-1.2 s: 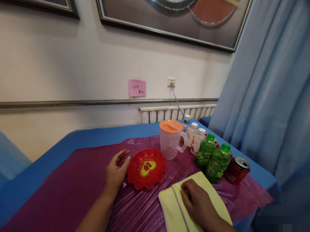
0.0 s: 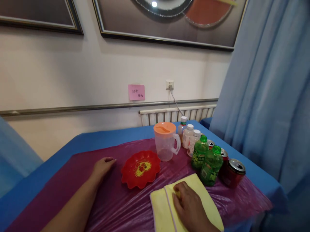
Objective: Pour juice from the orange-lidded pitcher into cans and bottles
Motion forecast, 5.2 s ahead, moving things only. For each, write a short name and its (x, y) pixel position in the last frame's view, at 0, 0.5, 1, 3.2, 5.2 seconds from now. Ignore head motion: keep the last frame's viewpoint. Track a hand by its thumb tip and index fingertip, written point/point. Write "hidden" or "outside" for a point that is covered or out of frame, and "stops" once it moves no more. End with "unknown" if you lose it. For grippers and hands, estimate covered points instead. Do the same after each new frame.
left hand: (117, 160)/(114, 160) (112, 157)/(109, 160) (111, 156)/(104, 146) (96, 166)/(93, 159) outside/(109, 227)
right hand: (178, 194)/(174, 194) (178, 194)/(174, 194) (172, 179)/(171, 155) (156, 215)/(148, 209) (210, 180)/(219, 166)

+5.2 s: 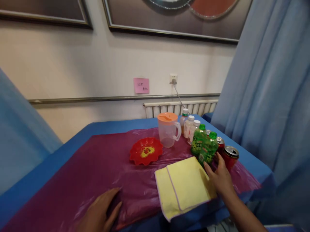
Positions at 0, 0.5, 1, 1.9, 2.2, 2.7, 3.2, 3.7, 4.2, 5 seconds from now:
right hand: (204, 162)/(214, 151) (200, 157)/(208, 152) (197, 172)/(204, 159) (174, 122)/(171, 132) (173, 124)/(169, 131) (174, 125)/(172, 133) stops

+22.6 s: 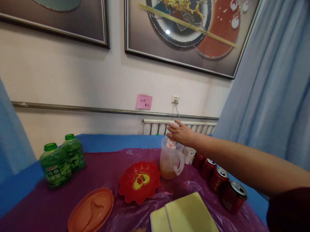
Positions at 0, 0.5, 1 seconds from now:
small white bottle with pink label: (172, 138) (181, 133) (180, 166)
right hand: (171, 137)/(170, 137) (185, 131)/(179, 129) (177, 176)/(182, 159)

